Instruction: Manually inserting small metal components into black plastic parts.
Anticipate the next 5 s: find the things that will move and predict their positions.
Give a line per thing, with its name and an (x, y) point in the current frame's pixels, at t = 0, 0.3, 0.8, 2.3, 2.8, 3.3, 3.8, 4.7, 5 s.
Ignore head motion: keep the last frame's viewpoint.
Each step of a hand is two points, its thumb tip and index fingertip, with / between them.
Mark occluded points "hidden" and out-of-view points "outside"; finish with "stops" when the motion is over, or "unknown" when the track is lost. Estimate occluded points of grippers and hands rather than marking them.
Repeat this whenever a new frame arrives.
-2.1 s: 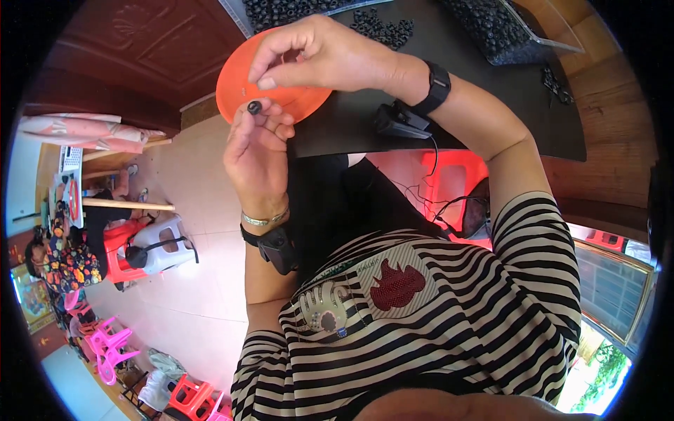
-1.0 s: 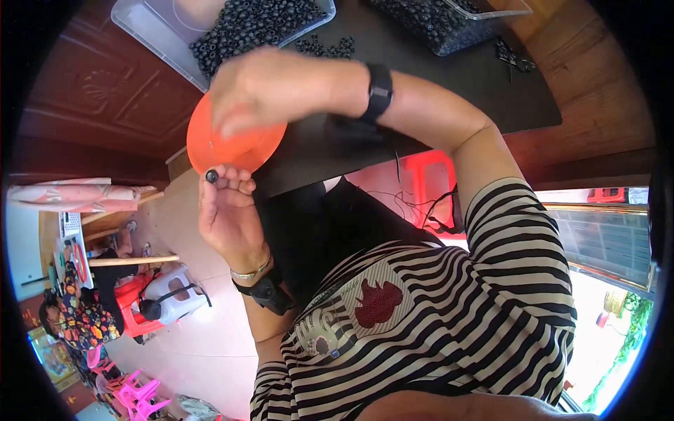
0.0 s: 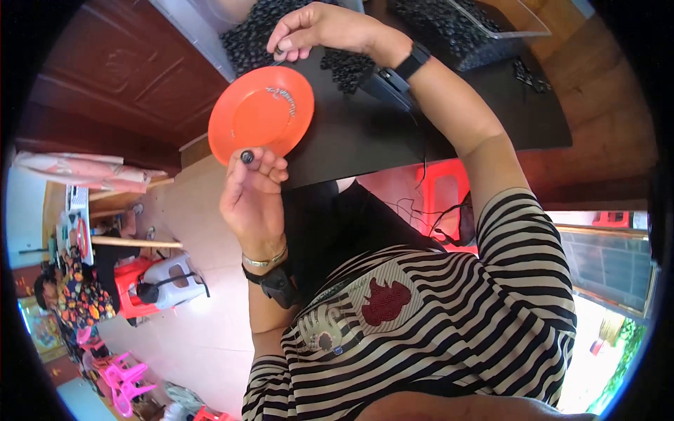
black plastic cap: (246, 157) (246, 150) (251, 145) (246, 147) (244, 148) (241, 153) (231, 124) hidden hidden
small black plastic insert: (279, 54) (257, 90) (255, 104) (242, 143) hidden hidden hidden hidden hidden
left hand: (235, 164)/(251, 155) (231, 157)/(251, 146) (237, 152)/(258, 142) (230, 150)/(248, 131) (227, 155)/(246, 132) (227, 160)/(242, 135) (217, 164)/(236, 131) (223, 167)/(245, 155) (230, 165)/(249, 154)
right hand: (284, 49)/(274, 49) (258, 85)/(247, 94) (253, 101)/(250, 104) (252, 142)/(244, 136) (253, 158)/(236, 142) (250, 162)/(242, 151) (241, 140)/(240, 120) (310, 39)/(315, 34) (321, 45)/(324, 39)

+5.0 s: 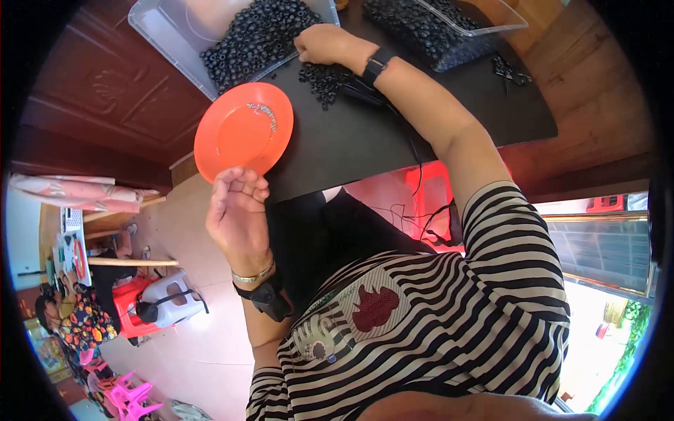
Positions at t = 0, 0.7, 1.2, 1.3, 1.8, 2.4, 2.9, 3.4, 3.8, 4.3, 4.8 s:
black plastic cap: hidden (236, 145) (233, 162) (234, 163) (236, 169) (221, 178) (207, 187) (214, 188) (228, 166) (226, 140) (212, 147)
left hand: (217, 184)/(234, 172) (218, 165)/(239, 144) (219, 170)/(234, 146) (221, 171)/(236, 147) (222, 177)/(234, 156) (212, 186)/(224, 173) (199, 196)/(211, 182) (206, 196)/(217, 183) (217, 174)/(231, 163) (217, 144)/(231, 135) (205, 151)/(219, 144)
right hand: (300, 57)/(304, 51) (246, 146)/(220, 140) (247, 163)/(227, 157) (248, 166)/(230, 159) (249, 173)/(235, 163) (247, 97)/(244, 87) (274, 124)/(270, 118) (270, 123)/(270, 117) (237, 122)/(235, 126) (240, 130)/(238, 124) (236, 128)/(232, 122)

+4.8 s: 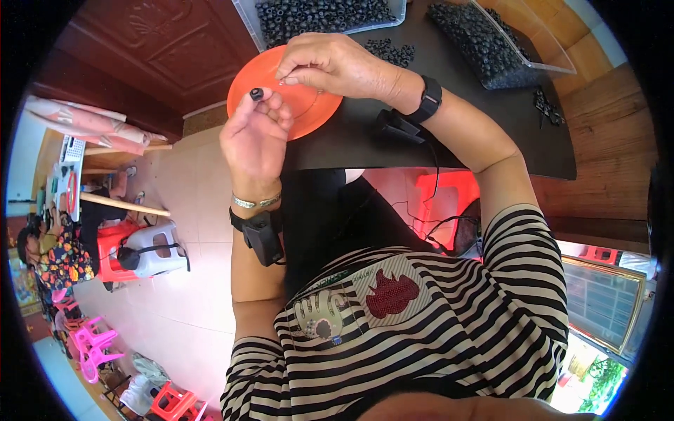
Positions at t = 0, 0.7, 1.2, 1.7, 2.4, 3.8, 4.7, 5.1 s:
black plastic cap: (256, 95) (274, 99) (263, 102) (262, 106) (243, 125) (275, 127) (281, 112) (293, 117)
tiny metal spring: (281, 82) (277, 96) hidden hidden hidden hidden hidden hidden
small black plastic insert: hidden hidden hidden hidden hidden hidden (288, 88) (292, 113)
left hand: (247, 96)/(265, 93) (263, 98)/(276, 101) (251, 105)/(271, 83) (249, 108)/(269, 83) (232, 130)/(248, 125) (261, 131)/(280, 126) (264, 115)/(289, 111) (277, 116)/(299, 112)
right hand: (289, 81)/(285, 75) (287, 95)/(284, 87) (273, 112)/(259, 99) (272, 116)/(262, 109) (353, 42)/(360, 35) (348, 37)/(346, 34) (291, 85)/(278, 85) (302, 110)/(293, 103)

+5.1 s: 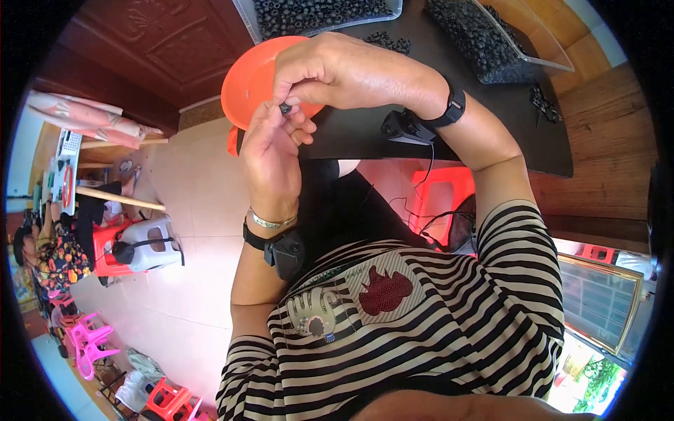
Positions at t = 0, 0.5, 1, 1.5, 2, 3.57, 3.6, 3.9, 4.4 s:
black plastic cap: (285, 108) (268, 104) (267, 106) hidden hidden hidden hidden hidden hidden
small black plastic insert: (284, 104) (264, 98) hidden hidden hidden hidden hidden hidden hidden
left hand: (270, 107)/(291, 103) (250, 109)/(272, 95) (251, 107)/(267, 93) (226, 124)/(253, 97) (249, 119)/(270, 107) (266, 100)/(283, 81) (265, 100)/(282, 81) (273, 103)/(290, 87) (269, 109)/(285, 98)
right hand: (294, 101)/(285, 94) (279, 113)/(271, 89) (281, 111)/(271, 98) outside outside (295, 101)/(283, 86) (295, 100)/(283, 86) (296, 102)/(283, 90) (290, 107)/(281, 93)

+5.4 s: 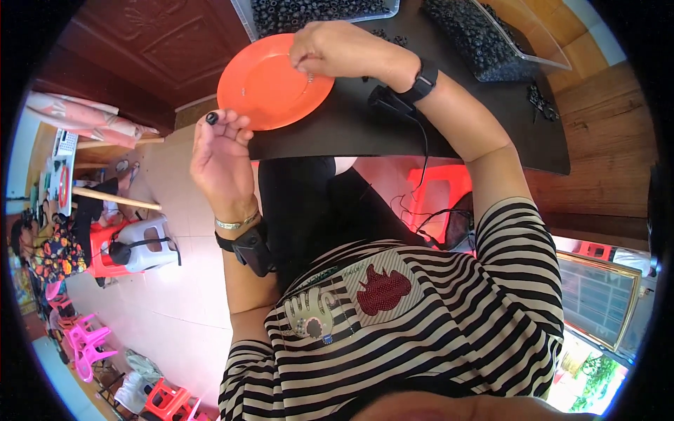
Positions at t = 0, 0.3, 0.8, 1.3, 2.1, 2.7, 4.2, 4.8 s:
black plastic cap: (212, 118) (204, 122) (233, 119) (233, 117) (265, 131) (294, 144) (295, 148) (290, 126)
left hand: (202, 129)/(216, 116) (196, 129)/(205, 119) (225, 123)/(235, 116) (226, 120)/(235, 115) (264, 133)/(281, 128) (287, 142)/(299, 143) (284, 147)/(299, 148) (276, 127)/(297, 127)
right hand: (305, 66)/(301, 60) (320, 79)/(316, 76) (276, 83)/(269, 77) (265, 81)/(265, 74) (270, 128)/(271, 130) (297, 139)/(290, 139) (363, 27)/(362, 22) (310, 84)/(300, 79)

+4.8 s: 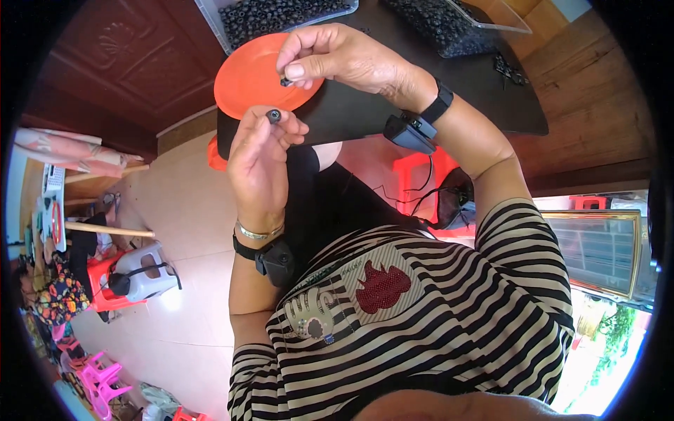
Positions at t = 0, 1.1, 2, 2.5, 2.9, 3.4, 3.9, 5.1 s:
small black plastic insert: (285, 81) (276, 117) hidden hidden hidden hidden hidden hidden
left hand: (261, 118)/(280, 116) (263, 119)/(285, 119) (263, 126)/(284, 109) (256, 133)/(278, 121) (253, 136)/(272, 129) (257, 137)/(275, 135) (256, 139)/(274, 135) (269, 124)/(288, 113)
right hand: (288, 74)/(278, 72) (272, 115)/(279, 107) (291, 129)/(286, 116) outside outside (323, 44)/(326, 38) (331, 36)/(329, 27) (291, 128)/(281, 111)

